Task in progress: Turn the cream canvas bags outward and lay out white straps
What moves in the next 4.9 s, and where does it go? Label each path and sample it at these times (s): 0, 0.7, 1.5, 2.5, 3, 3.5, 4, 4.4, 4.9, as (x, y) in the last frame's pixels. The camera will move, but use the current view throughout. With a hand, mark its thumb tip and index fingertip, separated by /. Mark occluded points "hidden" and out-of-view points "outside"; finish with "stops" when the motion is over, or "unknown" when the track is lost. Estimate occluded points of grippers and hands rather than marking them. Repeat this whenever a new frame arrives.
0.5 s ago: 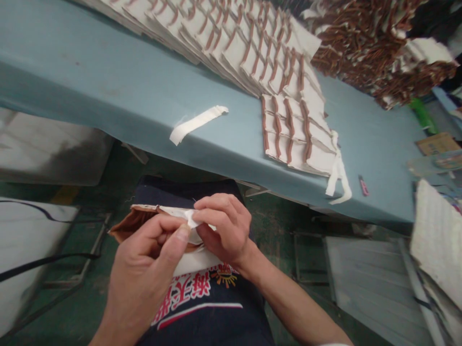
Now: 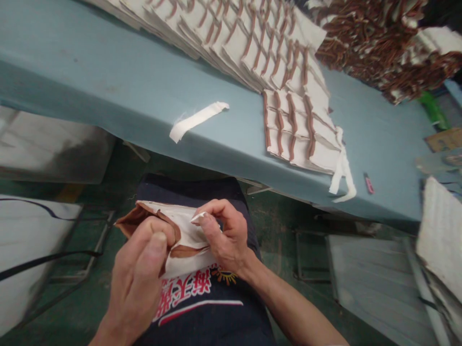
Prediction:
cream canvas bag with brown lining and white strap: (179, 235) (179, 229) (187, 223) (183, 221) (175, 218) (173, 224) (176, 229) (177, 234) (182, 243)
left hand: (172, 234)/(167, 255) (180, 242)/(181, 253) (188, 212)/(197, 222) (179, 214)/(189, 221) (173, 224)/(181, 232) (177, 231)/(185, 239) (170, 233)/(184, 232) (175, 242)/(189, 245) (173, 234)/(186, 241)
right hand: (197, 217)/(196, 220) (208, 212)/(206, 220) (193, 207)/(200, 216) (187, 205)/(192, 212) (182, 218)/(190, 218) (187, 224)/(190, 235) (185, 225)/(189, 237) (165, 240)/(196, 235) (165, 244)/(188, 216)

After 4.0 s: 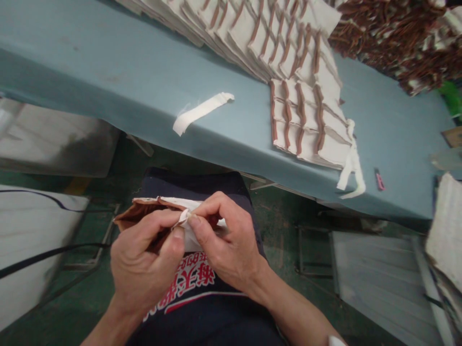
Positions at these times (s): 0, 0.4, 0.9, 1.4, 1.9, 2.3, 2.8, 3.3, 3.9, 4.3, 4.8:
cream canvas bag with brown lining and white strap: (180, 221) (182, 226) (187, 236) (191, 232) (196, 235) (202, 228) (206, 234) (208, 238) (198, 241) (198, 242) (207, 239)
left hand: (175, 226)/(188, 224) (180, 234)/(194, 237) (178, 226)/(191, 234) (174, 228)/(184, 239) (176, 223)/(184, 243) (187, 214)/(195, 219) (180, 217)/(198, 216) (194, 225)/(212, 226) (186, 220)/(183, 248) (188, 234)/(181, 249) (202, 225)/(182, 256)
right hand: (190, 217)/(194, 230) (171, 232)/(201, 228) (170, 236)/(192, 209) (220, 190)/(224, 182) (192, 223)/(189, 217) (202, 218)/(212, 214) (205, 218)/(212, 224) (205, 226)/(210, 228) (222, 230)/(213, 237) (215, 233)/(209, 239) (216, 228)/(213, 231)

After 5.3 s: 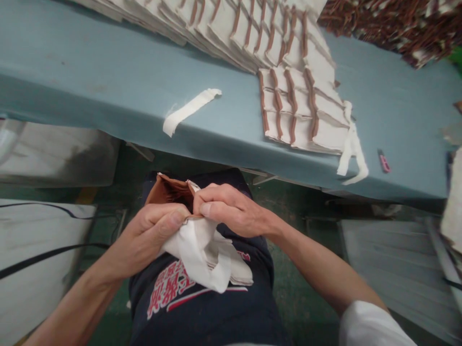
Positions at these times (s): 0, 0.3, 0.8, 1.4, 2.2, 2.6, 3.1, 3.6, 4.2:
cream canvas bag with brown lining and white strap: (199, 236) (198, 237) (195, 238) (187, 264) (195, 252) (197, 257) (196, 247) (176, 238) (230, 244)
left hand: (189, 211)/(172, 242) (188, 215)/(174, 241) (185, 224)/(174, 245) (163, 246)/(162, 261) (189, 236)/(170, 259) (177, 254)/(161, 262) (180, 221)/(153, 256) unknown
right hand: (197, 214)/(208, 224) (191, 218)/(207, 222) (181, 214)/(205, 224) (167, 246)/(200, 255) (170, 250)/(207, 242) (184, 249)/(208, 242) (200, 221)/(217, 224) (219, 213)/(226, 209) (219, 204)/(245, 192)

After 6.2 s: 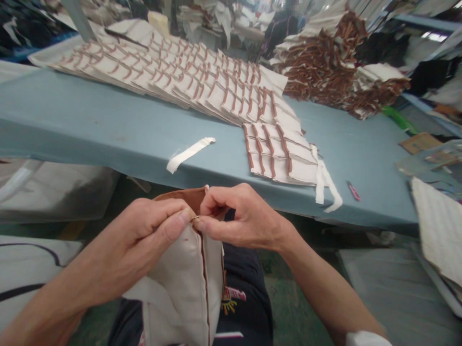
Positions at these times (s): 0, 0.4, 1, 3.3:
cream canvas bag with brown lining and white strap: (182, 269) (188, 275) (187, 278) (183, 276)
left hand: (190, 210)/(175, 245) (193, 216)/(187, 248) (193, 226)/(194, 245) (162, 233)/(184, 233)
right hand: (193, 227)/(211, 226) (193, 232)/(221, 231) (202, 230)/(215, 231) (183, 196)/(192, 238)

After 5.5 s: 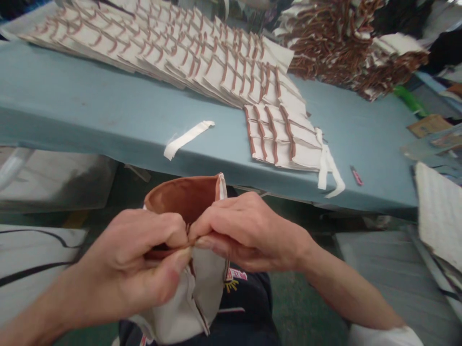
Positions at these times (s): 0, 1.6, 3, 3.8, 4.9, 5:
cream canvas bag with brown lining and white strap: (188, 264) (185, 252) (209, 237) (213, 239) (194, 246) (194, 246)
right hand: (192, 243)/(198, 251) (197, 204)/(212, 214) (206, 205)/(216, 208) (210, 201)/(211, 208) (192, 200)/(192, 205) (194, 198)/(195, 205)

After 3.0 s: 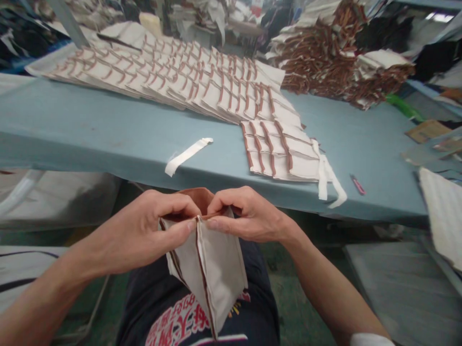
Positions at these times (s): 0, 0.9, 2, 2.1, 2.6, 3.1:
cream canvas bag with brown lining and white strap: (205, 258) (209, 259) (191, 267) (190, 267) (186, 266) (186, 267)
left hand: (193, 223)/(197, 236) (191, 225)/(184, 240) (173, 227)/(162, 244) (174, 227)/(160, 245) (171, 230)/(162, 244) (179, 228)/(168, 244)
right hand: (202, 225)/(212, 227) (206, 221)/(208, 227) (190, 219)/(190, 224) (192, 217)/(192, 224) (188, 216)/(191, 227) (191, 216)/(188, 225)

